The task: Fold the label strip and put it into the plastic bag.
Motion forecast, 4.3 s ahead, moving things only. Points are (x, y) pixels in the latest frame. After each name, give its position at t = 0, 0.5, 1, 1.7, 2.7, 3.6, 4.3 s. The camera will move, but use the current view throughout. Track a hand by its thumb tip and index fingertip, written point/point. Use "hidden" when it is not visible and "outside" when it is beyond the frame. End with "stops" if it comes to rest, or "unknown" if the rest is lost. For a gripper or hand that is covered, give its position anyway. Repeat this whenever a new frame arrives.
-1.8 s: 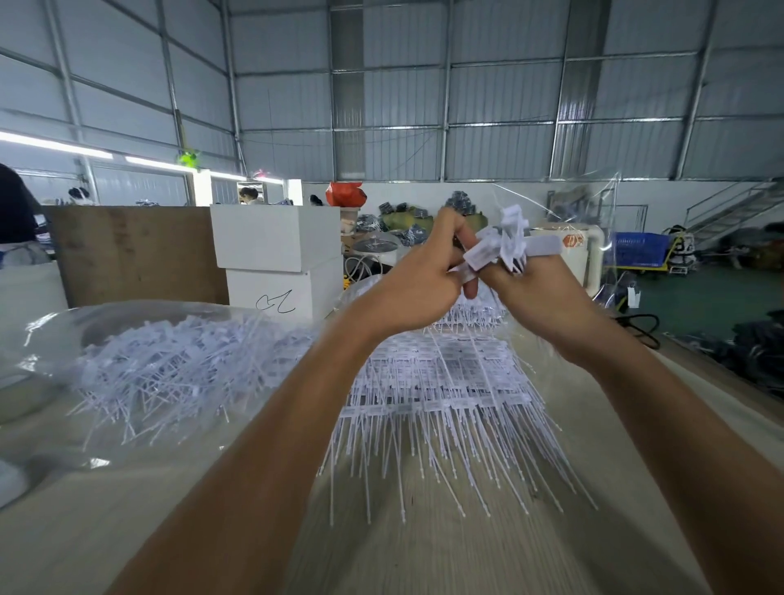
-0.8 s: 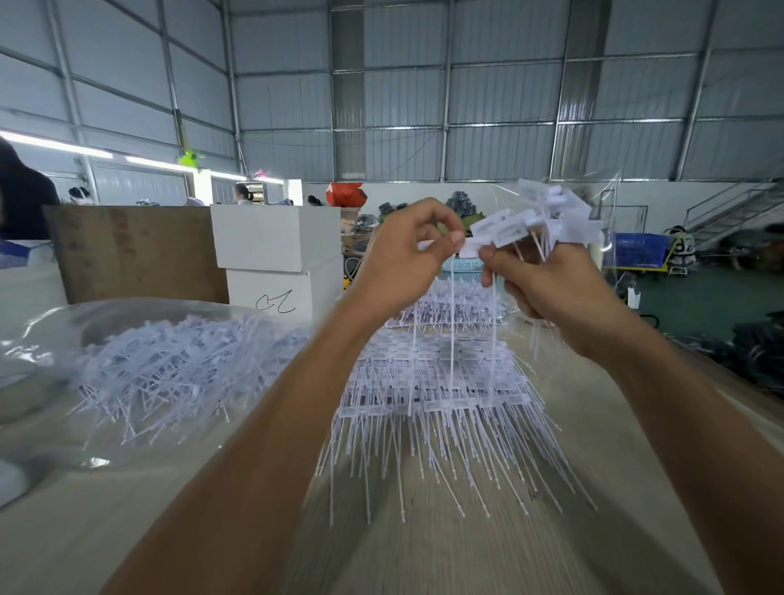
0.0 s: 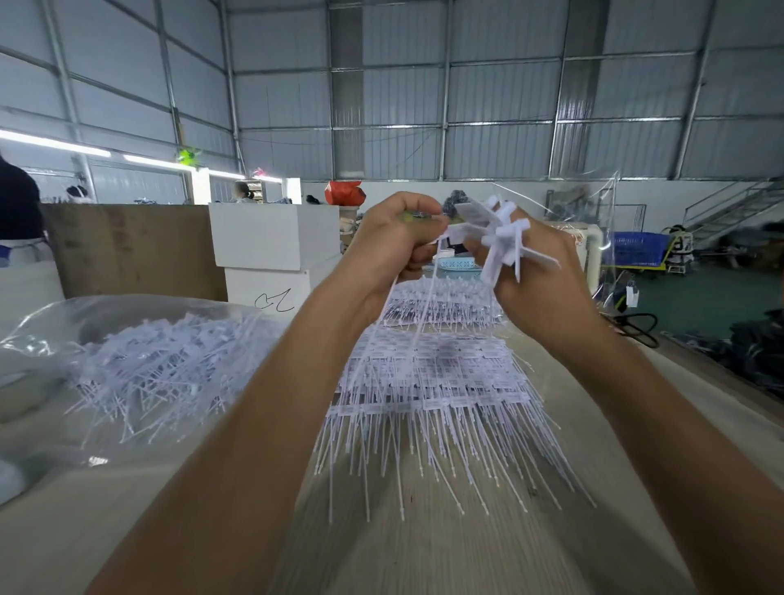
white label strip with strings: (492, 236) (512, 226) (565, 230) (539, 229) (528, 234) (485, 246) (501, 241)
left hand: (437, 229)/(438, 215) (457, 225)/(462, 219) (477, 226)/(492, 210) (462, 255)/(476, 241) (468, 250)/(463, 252) (440, 246)/(451, 244) (457, 261)/(464, 241)
right hand: (498, 249)/(478, 244) (477, 239)/(488, 253) (527, 233)/(528, 236) (508, 226)/(491, 232) (482, 252)/(484, 252) (490, 259)/(471, 249) (475, 256)/(454, 277)

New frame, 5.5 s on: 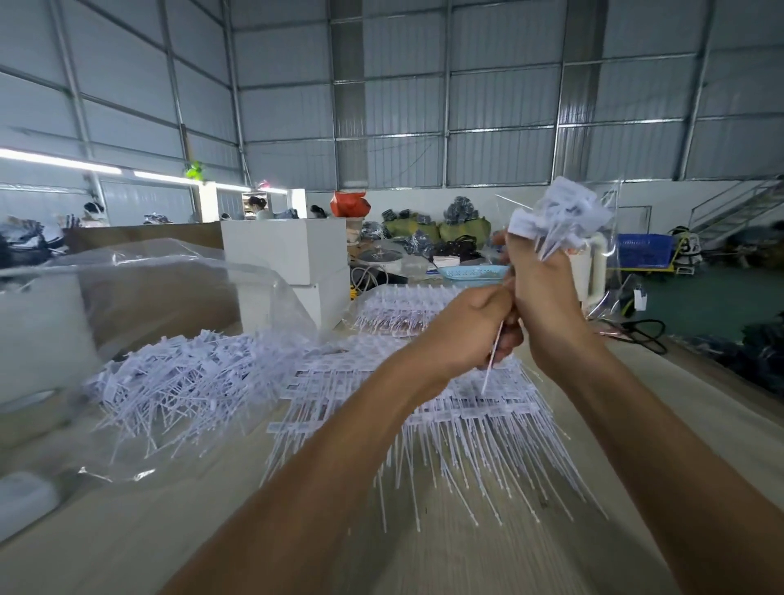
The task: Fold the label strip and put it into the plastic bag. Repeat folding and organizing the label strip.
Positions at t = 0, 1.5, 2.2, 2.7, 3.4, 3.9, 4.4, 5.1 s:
white label strip with strings: (554, 223) (209, 341) hidden hidden hidden hidden hidden hidden
white label strip with strings: hidden hidden hidden (399, 409) (426, 320) (435, 260) (447, 272) (474, 305)
left hand: (512, 288)/(510, 329) (196, 361)/(188, 358) (409, 364)/(419, 351) (371, 374)/(369, 358) (375, 318)/(386, 300) (388, 268)/(408, 235) (388, 273)/(416, 240) (469, 291)/(472, 293)
right hand: (511, 220)/(494, 235) (437, 420)/(431, 389) (438, 423)/(433, 397) (439, 420)/(432, 392) (458, 389)/(451, 362) (550, 320)/(542, 301) (561, 310)/(559, 309) (547, 291)/(537, 281)

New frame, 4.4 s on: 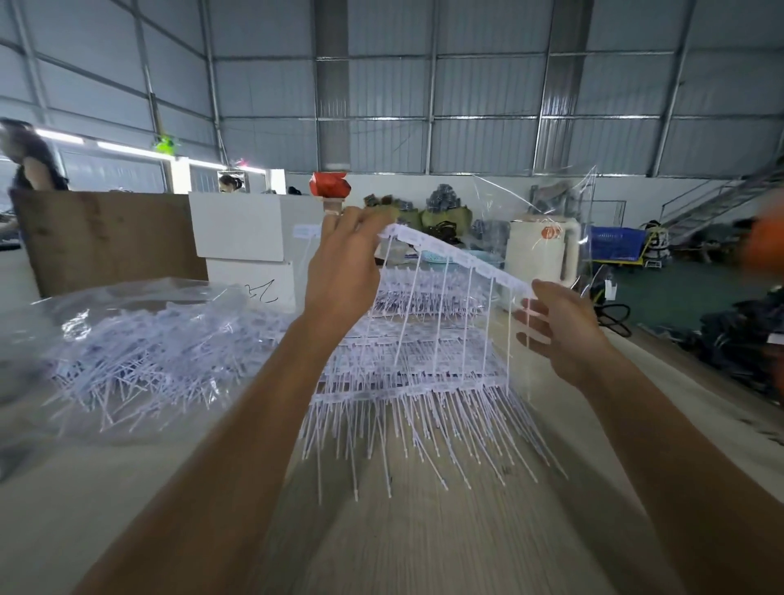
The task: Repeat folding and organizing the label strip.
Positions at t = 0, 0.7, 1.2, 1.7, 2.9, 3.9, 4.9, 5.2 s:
white label strip with strings: (419, 245) (444, 279) (447, 264) (447, 265) (436, 254) (449, 248) (440, 263) (436, 263)
left hand: (358, 244)/(388, 211) (439, 263)/(443, 267) (447, 246)/(447, 268) (448, 241)/(451, 258) (426, 227)/(432, 222) (444, 250)/(446, 257) (433, 240)/(412, 270) (431, 242)/(411, 268)
right hand: (530, 286)/(528, 286) (516, 265)/(507, 256) (470, 261)/(464, 248) (464, 262)/(466, 254) (450, 234)/(444, 251) (488, 237)/(483, 221) (457, 267)/(460, 252) (457, 264)/(459, 249)

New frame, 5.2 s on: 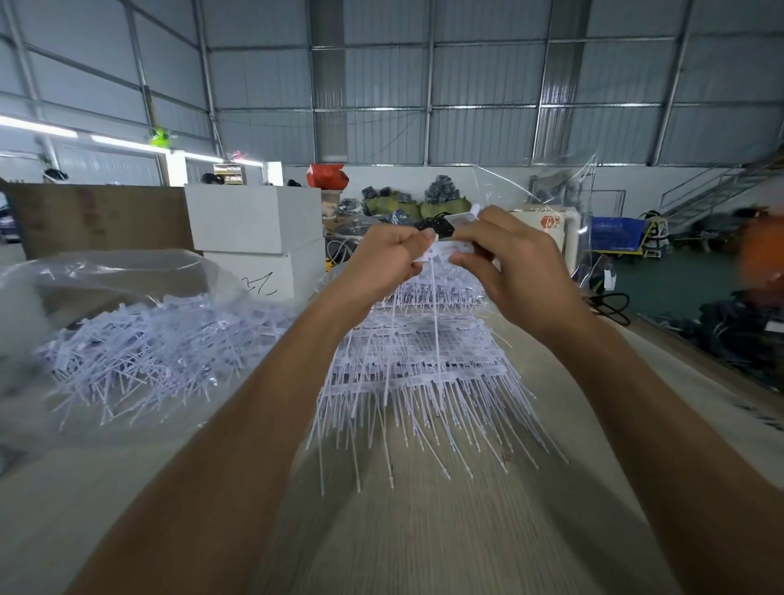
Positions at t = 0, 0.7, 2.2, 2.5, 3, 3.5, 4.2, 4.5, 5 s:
white label strip with strings: (435, 252) (439, 249) (435, 294) (435, 286) (434, 273) (430, 268) (432, 282) (434, 284) (435, 266)
left hand: (429, 231)/(410, 257) (444, 250)/(443, 255) (439, 285)/(447, 283) (438, 281)/(440, 280) (436, 252)/(429, 288) (433, 249)/(422, 286) (443, 257)/(431, 287) (441, 262)/(428, 292) (439, 247)/(419, 280)
right hand: (455, 252)/(457, 237) (470, 244)/(471, 243) (471, 275)/(454, 278) (441, 276)/(442, 285) (455, 267)/(445, 271) (453, 269)/(449, 259) (449, 267)/(454, 280) (442, 268)/(445, 280) (504, 255)/(497, 267)

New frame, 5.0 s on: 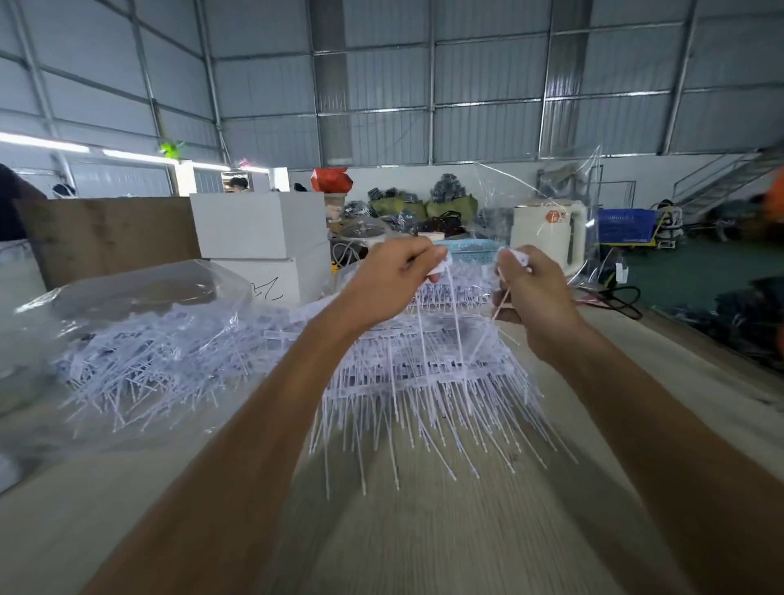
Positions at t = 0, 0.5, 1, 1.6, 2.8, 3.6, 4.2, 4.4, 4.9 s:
white label strip with strings: (436, 266) (438, 280) (435, 289) (437, 289) (446, 300) (441, 293) (433, 282) (422, 282) (428, 293)
left hand: (438, 247)/(419, 280) (432, 289)/(453, 285) (433, 300)/(449, 278) (429, 279)/(424, 292) (451, 282)/(431, 301) (435, 282)/(442, 288) (440, 263)/(431, 270) (418, 241)/(419, 257) (427, 256)/(419, 279)
right hand: (505, 252)/(498, 264) (481, 270)/(464, 229) (496, 291)/(455, 272) (448, 288)/(450, 294) (488, 279)/(489, 286) (466, 280)/(441, 274) (439, 282)/(439, 278) (443, 283)/(448, 286) (437, 299)/(455, 301)

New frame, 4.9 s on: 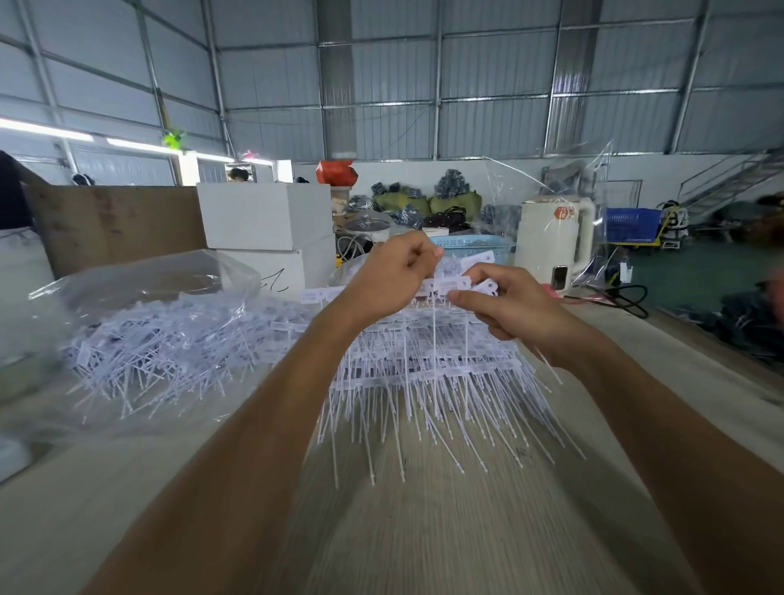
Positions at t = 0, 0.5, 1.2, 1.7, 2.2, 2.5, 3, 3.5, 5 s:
white label strip with strings: (439, 286) (448, 276) (447, 269) (454, 282) (452, 275) (457, 276) (454, 271) (456, 275) (453, 262)
left hand: (439, 248)/(429, 271) (437, 266)/(430, 288) (433, 256)/(423, 282) (450, 275)/(432, 287) (452, 259)/(440, 278) (444, 266)/(450, 273) (452, 269)/(444, 265) (455, 270)/(439, 271) (464, 236)/(443, 263)
right hand: (448, 292)/(466, 295) (461, 280)/(468, 285) (457, 275)/(465, 282) (464, 282)/(468, 288) (495, 292)/(500, 303) (485, 264)/(479, 268) (461, 266)/(462, 271) (459, 270)/(459, 277) (491, 264)/(482, 277)

